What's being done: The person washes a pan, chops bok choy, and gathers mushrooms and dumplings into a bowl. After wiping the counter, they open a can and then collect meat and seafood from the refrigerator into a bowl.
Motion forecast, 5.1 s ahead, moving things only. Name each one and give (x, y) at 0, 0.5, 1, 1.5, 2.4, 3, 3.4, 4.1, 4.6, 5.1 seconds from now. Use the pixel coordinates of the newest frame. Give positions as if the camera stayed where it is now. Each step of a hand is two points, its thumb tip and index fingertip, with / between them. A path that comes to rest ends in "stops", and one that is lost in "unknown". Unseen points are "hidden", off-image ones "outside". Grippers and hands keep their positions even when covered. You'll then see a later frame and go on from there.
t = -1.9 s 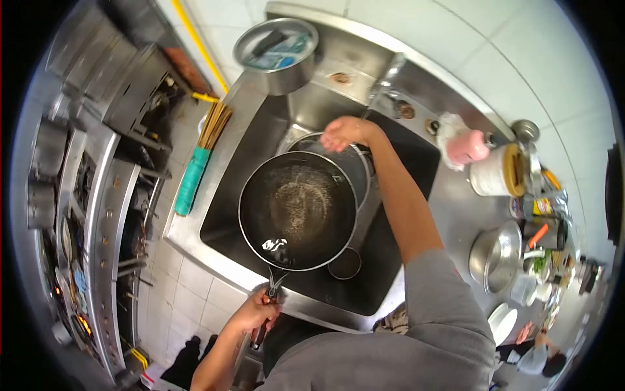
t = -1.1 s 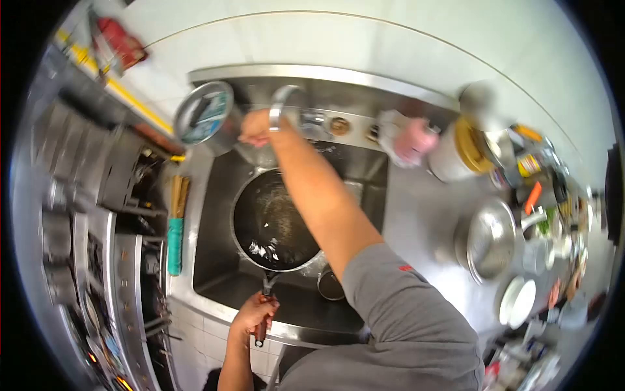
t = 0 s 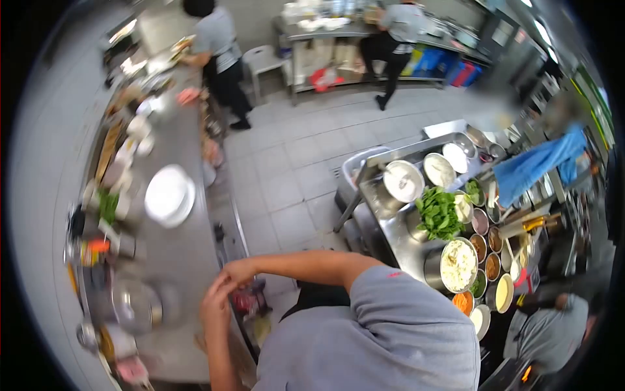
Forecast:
bok choy stalk: hidden hidden hidden hidden hidden (452, 201) (460, 193) (472, 127) (403, 82) (416, 66)
left hand: (227, 291)/(225, 281) (317, 150)/(327, 127) (317, 97)/(323, 96) (398, 113)/(405, 117) (449, 196)/(456, 198) (451, 195)/(454, 196) (458, 189)/(460, 197) (461, 133)/(464, 140) (400, 86)/(400, 90) (409, 68)/(414, 72)
right hand: (230, 292)/(226, 292) (309, 116)/(309, 112) (432, 209)/(437, 212) (446, 208)/(449, 216) (439, 207)/(441, 210) (441, 210)/(442, 211) (448, 213)/(451, 217) (490, 176)/(491, 180) (453, 210)/(461, 213) (474, 136)/(474, 140)

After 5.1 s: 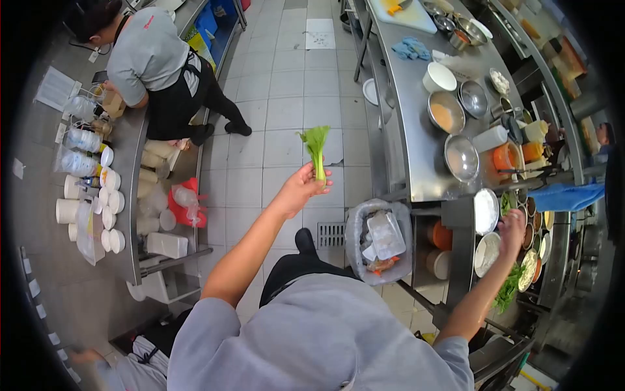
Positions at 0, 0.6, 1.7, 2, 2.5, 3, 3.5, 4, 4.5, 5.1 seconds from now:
bok choy stalk: (316, 151) (339, 78) (435, 23) (431, 30) (429, 32) (429, 32) (429, 32) (429, 32) (429, 32) (415, 3)
small steel mixing bowl: (474, 99) (474, 96) (422, 32) (422, 28) (422, 28) (422, 28) (422, 28) (422, 28) (422, 28) (406, 3)
chef's knife with orange handle: (400, 6) (400, 6) (400, 6) (400, 6) (404, 6) (394, 10) outside (394, 4) (404, 5) (404, 5)
left hand: (324, 182)/(324, 161) (340, 84)/(337, 79) (420, 8)/(426, 11) (417, 9)/(423, 12) outside outside outside outside outside outside
right hand: (514, 210)/(512, 210) (464, 98)/(471, 100) (414, 22)/(416, 21) (411, 15)/(417, 16) (393, 7)/(404, 6) (382, 8)/(389, 12) outside (383, 0)/(390, 4) (399, 7)/(408, 9) (398, 5)/(401, 5)

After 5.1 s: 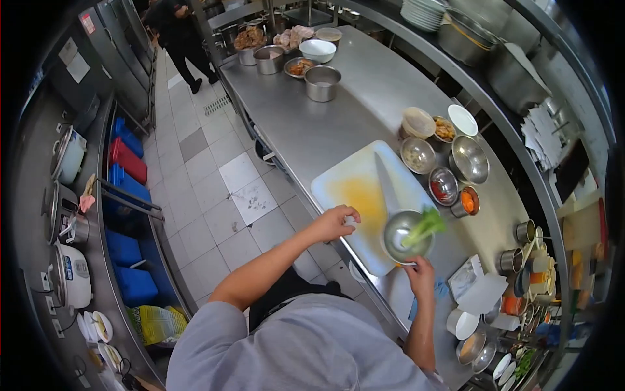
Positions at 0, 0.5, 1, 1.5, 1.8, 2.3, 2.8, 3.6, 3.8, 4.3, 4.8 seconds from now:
bok choy stalk: (423, 228) (218, 145) (141, 133) (133, 106) (139, 88) (156, 59) (176, 34) (157, 46) (143, 55) (144, 47) (154, 33)
small white vegetable piece: (350, 222) (218, 169) (153, 144) (142, 114) (144, 97) (152, 67) (167, 43) (154, 52) (142, 60) (142, 51) (151, 36)
small steel mixing bowl: (408, 237) (218, 163) (149, 141) (139, 112) (142, 94) (154, 66) (171, 42) (156, 51) (144, 59) (144, 50) (153, 35)
brown shiitake mushrooms: hidden hidden hidden hidden hidden hidden (194, 11) (157, 50) (144, 58) (144, 50) (153, 35)
steel freezer door: hidden hidden (118, 57) (118, 57) (118, 57) (118, 57) (118, 57) (118, 57) (118, 57) (118, 57) (122, 19)
left hand: (351, 231)/(357, 222) (188, 156)/(187, 154) (141, 152)/(140, 153) (132, 121)/(130, 121) (135, 101)/(134, 101) (148, 68)/(148, 67) (167, 42)/(167, 42) (151, 53)/(151, 54) (138, 61)/(137, 62) (131, 44)/(131, 44) (127, 25)/(124, 25)
right hand: (406, 267)/(409, 260) (233, 179)/(230, 174) (176, 61)/(175, 59) (183, 19)/(188, 12) (191, 18)/(195, 12) (193, 17)/(195, 12) (192, 15)/(194, 11) (157, 41)/(160, 37) (147, 55)/(151, 55) (145, 46)/(147, 47) (154, 32)/(156, 33)

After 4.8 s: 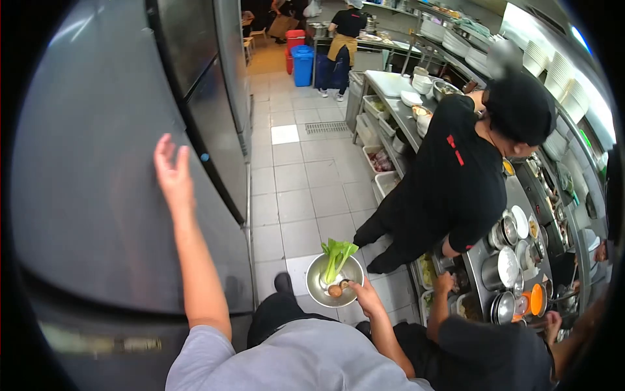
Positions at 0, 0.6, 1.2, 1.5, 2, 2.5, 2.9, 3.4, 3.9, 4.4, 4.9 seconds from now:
bok choy stalk: (336, 259) (279, 130) (233, 131) (234, 134) (227, 161) (189, 202) (174, 212) (176, 208) (198, 206) (213, 205) (227, 176)
small white vegetable piece: (330, 283) hidden hidden hidden (242, 151) hidden hidden hidden hidden hidden hidden
small steel mixing bowl: (335, 280) (280, 142) (245, 129) (247, 132) (238, 152) (187, 187) (172, 197) (173, 193) (195, 191) (219, 191) (239, 169)
brown shiitake mushrooms: (338, 288) (286, 146) (250, 126) (252, 129) (236, 147) (186, 181) (173, 191) (167, 190) (189, 192) hidden hidden
steel freezer door: (107, 166) (165, 116) (150, 177) (218, 188) (253, 174) stops
white frozen tofu cubes: hidden hidden hidden hidden hidden (134, 180) (132, 190) (177, 189) (203, 188) (224, 189) (245, 170)
pale frozen dumpling: hidden hidden hidden hidden hidden hidden hidden hidden (137, 209) (210, 191) (234, 166)
left hand: (182, 149)/(169, 135) (177, 84)/(167, 80) (226, 93)/(220, 90) (267, 161)/(270, 174) (250, 147)/(242, 163) (205, 182)/(194, 201) (189, 192)/(179, 212) (188, 187)/(177, 207) (213, 187)/(203, 205) (229, 192)/(226, 202) (322, 221)/(329, 235)
right hand: (350, 283)/(350, 272) (290, 138)/(290, 137) (246, 120)/(240, 127) (245, 123)/(240, 130) (223, 150)/(221, 159) (142, 193)/(125, 190) (136, 194)/(126, 194) (143, 184)/(142, 190) (147, 208)/(138, 209) (197, 183)/(190, 189) (232, 159)/(228, 164)

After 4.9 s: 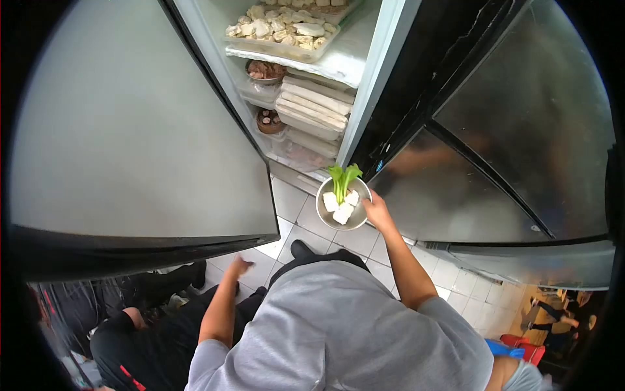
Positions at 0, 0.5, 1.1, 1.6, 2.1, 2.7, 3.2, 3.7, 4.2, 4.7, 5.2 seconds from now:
bok choy stalk: (342, 181) (372, 219) (233, 169) (119, 139) (99, 124) (102, 81) (89, 81) (73, 102) (60, 126) (45, 157) (45, 175)
small steel mixing bowl: (344, 202) (373, 237) (238, 185) (130, 141) (105, 126) (101, 89) (89, 86) (75, 104) (63, 125) (47, 153) (46, 172)
steel freezer door: (137, 137) (166, 121) (285, 47) (285, 47) hidden hidden hidden hidden hidden hidden hidden
white frozen tofu cubes: (338, 208) (367, 244) (238, 192) (131, 147) (105, 130) (100, 93) (88, 89) (75, 105) (64, 124) (48, 153) (47, 171)
pale frozen dumpling: (353, 197) (378, 233) (255, 182) (134, 137) (108, 123) (110, 90) (95, 86) (78, 102) (63, 123) (46, 149) hidden
left hand: (255, 261)/(243, 258) (290, 253)/(291, 235) (239, 197)/(241, 193) (131, 154)/(130, 154) (103, 135)/(103, 134) (96, 96)/(100, 97) (86, 103)/(88, 103) (74, 110)/(74, 111) (62, 128)/(62, 128) (47, 150)/(47, 152) (45, 169)/(46, 169)
right hand: (363, 199)/(362, 191) (387, 234)/(384, 226) (263, 178)/(264, 175) (172, 131)/(174, 134) (110, 114)/(108, 111) (111, 86)/(112, 87) (95, 84)/(96, 86) (79, 96)/(81, 99) (93, 101)/(94, 100) (74, 116)/(76, 116) (66, 123)/(68, 124)

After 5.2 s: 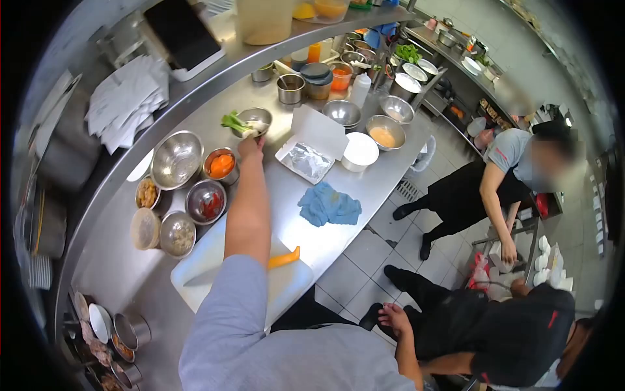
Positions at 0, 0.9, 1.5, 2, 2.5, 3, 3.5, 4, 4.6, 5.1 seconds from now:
bok choy stalk: (236, 124) (220, 106) stops
small steel mixing bowl: (253, 123) (233, 102) stops
white frozen tofu cubes: (253, 130) (235, 107) stops
blue wiping cloth: (329, 205) (329, 205) (332, 207) (330, 207) (329, 208) (335, 208) (350, 206) (382, 185) (400, 166) (364, 204)
left hand: (248, 132)/(252, 132) (325, 214)/(319, 203) (344, 210)/(342, 207) (343, 209)/(340, 207) (342, 208)/(339, 205) (352, 212)/(347, 200) (365, 201)/(361, 194) (402, 184)/(399, 176) (417, 168)/(416, 160) (383, 209)/(380, 194)
right hand: (385, 307)/(383, 305) (423, 178)/(423, 176) (480, 101)/(491, 95) (482, 102)/(492, 97) (483, 93)/(490, 90) (484, 107)/(492, 102) (486, 94)/(490, 90) (488, 90)/(494, 88) (481, 90)/(487, 87) (473, 105)/(476, 100)

